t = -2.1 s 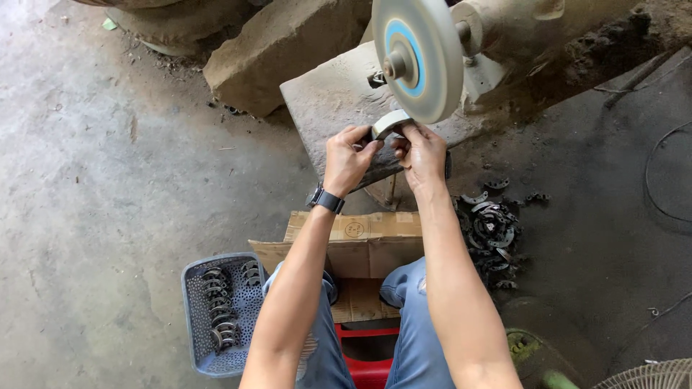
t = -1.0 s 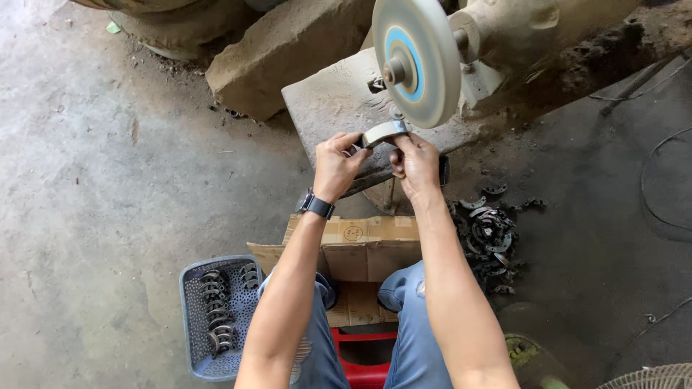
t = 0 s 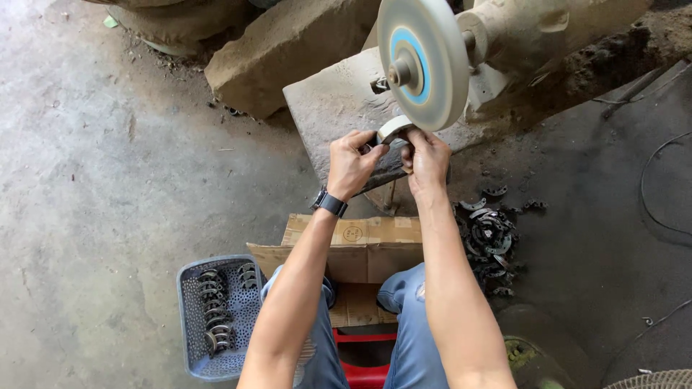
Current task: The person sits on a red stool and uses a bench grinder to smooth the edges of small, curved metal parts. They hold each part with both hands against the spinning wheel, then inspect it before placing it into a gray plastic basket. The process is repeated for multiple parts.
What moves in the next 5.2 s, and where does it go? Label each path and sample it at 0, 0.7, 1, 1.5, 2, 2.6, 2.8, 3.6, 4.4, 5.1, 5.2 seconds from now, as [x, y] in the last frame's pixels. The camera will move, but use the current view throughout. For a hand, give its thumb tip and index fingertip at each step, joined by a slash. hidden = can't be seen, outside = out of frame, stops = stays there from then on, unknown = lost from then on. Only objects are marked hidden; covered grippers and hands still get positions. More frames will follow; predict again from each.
curved metal shoe with pale outer face: [395, 126] [395, 124] [395, 122] [391, 120] [391, 123] [390, 122] [390, 125] [318, 243] [324, 321] [330, 323] [330, 324]
left hand: [384, 147]/[378, 133] [385, 147]/[379, 130] [383, 143]/[378, 128] [381, 141]/[375, 126] [380, 144]/[376, 127] [377, 142]/[372, 129] [376, 145]/[371, 130] [281, 288]/[273, 263] [313, 330]/[313, 303] [309, 327]/[315, 297] [309, 327]/[315, 297]
right hand: [409, 127]/[403, 129] [411, 126]/[405, 126] [411, 121]/[404, 125] [408, 123]/[402, 122] [407, 124]/[401, 126] [404, 122]/[399, 122] [403, 128]/[396, 128] [377, 248]/[366, 225] [346, 330]/[328, 305] [361, 324]/[348, 303] [358, 326]/[346, 303]

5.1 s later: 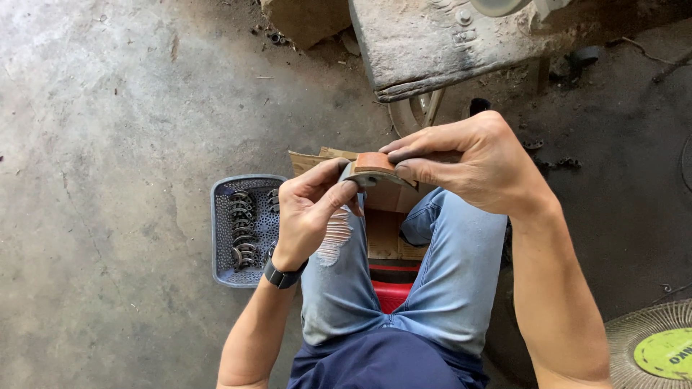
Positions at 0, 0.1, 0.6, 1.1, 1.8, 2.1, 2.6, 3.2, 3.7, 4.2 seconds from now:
curved metal shoe with pale outer face: [372, 177] [372, 178] [370, 178] [370, 194] [395, 152] [397, 155] [421, 149] [449, 67] [445, 54] [443, 49]
orange-brown curved lining piece: [375, 161] [375, 162] [373, 162] [390, 184] [397, 138] [402, 140] [486, 154] hidden hidden [448, 84]
left hand: [350, 186]/[356, 165] [350, 185]/[356, 165] [349, 185]/[355, 166] [365, 209]/[356, 177] [380, 159]/[380, 146] [384, 162]/[383, 144] [395, 163]/[400, 141] [436, 72]/[431, 74] [442, 59]/[438, 59] [429, 63]/[426, 56]
right hand: [406, 168]/[396, 149] [403, 169]/[394, 148] [401, 165]/[392, 150] [411, 197]/[402, 177] [423, 137]/[411, 131] [419, 152]/[411, 135] [463, 158]/[462, 145] [455, 79]/[452, 77] [459, 58]/[456, 59] [449, 54]/[447, 55]

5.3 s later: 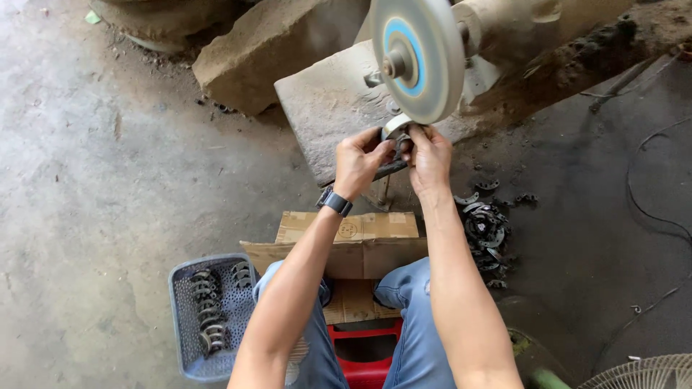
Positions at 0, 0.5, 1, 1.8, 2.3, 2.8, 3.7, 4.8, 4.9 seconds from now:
curved metal shoe with pale outer face: [398, 124] [392, 132] [403, 133] [406, 127] [410, 127] [408, 129] [400, 126] [417, 128] [414, 126]
left hand: [391, 143]/[391, 135] [376, 151]/[370, 133] [394, 138]/[388, 131] [401, 131]/[396, 123] [404, 133]/[397, 124] [398, 139]/[393, 123] [388, 138]/[383, 130] [404, 130]/[404, 139] [400, 132]/[399, 143]
right hand: [413, 125]/[411, 128] [400, 134]/[396, 133] [419, 135]/[415, 134] [426, 131]/[419, 125] [429, 131]/[423, 128] [426, 133]/[421, 129] [412, 131]/[409, 130] [433, 135]/[424, 135] [429, 132]/[421, 132]

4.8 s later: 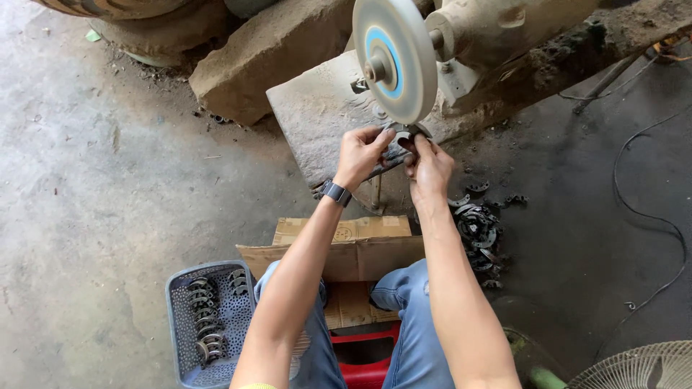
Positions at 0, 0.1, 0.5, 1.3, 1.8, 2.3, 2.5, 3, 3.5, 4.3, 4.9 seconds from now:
curved metal shoe with pale outer face: [405, 130] [402, 128] [383, 126] [392, 131] [395, 127] [375, 129] [362, 139] [309, 228] [317, 244] [389, 133] [374, 132]
left hand: [393, 132]/[393, 141] [389, 134]/[389, 144] [376, 142]/[379, 152] [372, 143]/[370, 125] [377, 137]/[376, 119] [358, 147]/[352, 130] [346, 161]/[341, 150] [319, 267]/[316, 255] [316, 281]/[317, 262] [371, 147]/[368, 139] [363, 151]/[360, 150]
right hand: [420, 136]/[413, 137] [417, 134]/[410, 134] [400, 123]/[395, 129] [402, 134]/[397, 129] [403, 129]/[399, 126] [384, 128]/[382, 129] [373, 138]/[369, 138] [313, 210]/[307, 220] [320, 227]/[314, 238] [401, 139]/[399, 136] [389, 133]/[386, 134]

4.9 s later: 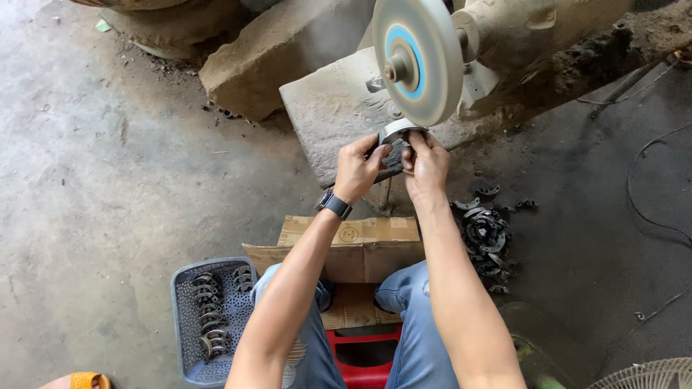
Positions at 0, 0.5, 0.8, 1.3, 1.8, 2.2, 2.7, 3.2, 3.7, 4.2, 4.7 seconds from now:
curved metal shoe with pale outer face: [399, 129] [370, 160] [328, 215] [320, 255] [325, 255] [334, 257] [337, 236] [383, 172] [397, 155] [378, 147] [293, 229]
left hand: [388, 147]/[384, 147] [357, 188]/[359, 189] [334, 255]/[333, 237] [328, 299]/[328, 279] [332, 302]/[330, 277] [338, 304]/[337, 278] [334, 284]/[333, 261] [369, 190]/[361, 186] [384, 168]/[375, 166] [365, 167]/[363, 162] [257, 271]/[253, 252]
right hand: [414, 131]/[410, 131] [380, 151]/[375, 155] [329, 197]/[315, 201] [315, 236]/[300, 241] [322, 235]/[306, 235] [336, 239]/[318, 229] [338, 218]/[323, 213] [396, 173]/[392, 169] [413, 158]/[407, 154] [395, 146]/[389, 145] [347, 230]/[339, 224]

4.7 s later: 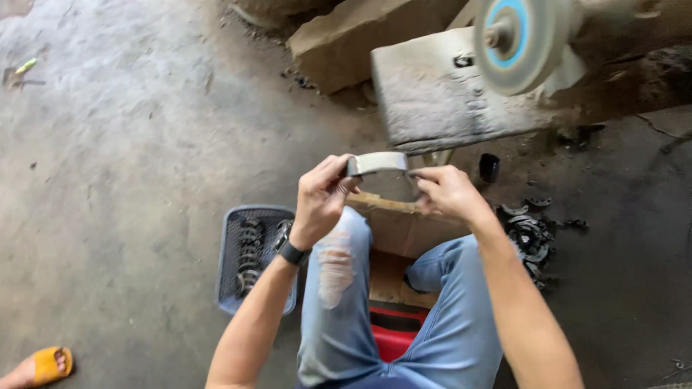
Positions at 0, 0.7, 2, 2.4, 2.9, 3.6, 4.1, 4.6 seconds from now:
curved metal shoe with pale outer face: [379, 163] [392, 217] [391, 220] [397, 223] [405, 220] [461, 138] [478, 118] [467, 118]
left hand: [353, 179]/[356, 160] [381, 229]/[377, 210] [376, 229]/[384, 217] [385, 235]/[376, 215] [389, 227]/[394, 219] [446, 148]/[451, 137] [469, 122]/[468, 124] [464, 124]/[463, 122]
right hand: [418, 182]/[409, 178] [413, 219]/[405, 194] [414, 221]/[407, 203] [427, 226]/[415, 204] [426, 216]/[420, 202] [465, 151]/[462, 151] [486, 126]/[482, 125] [482, 123]/[479, 122]

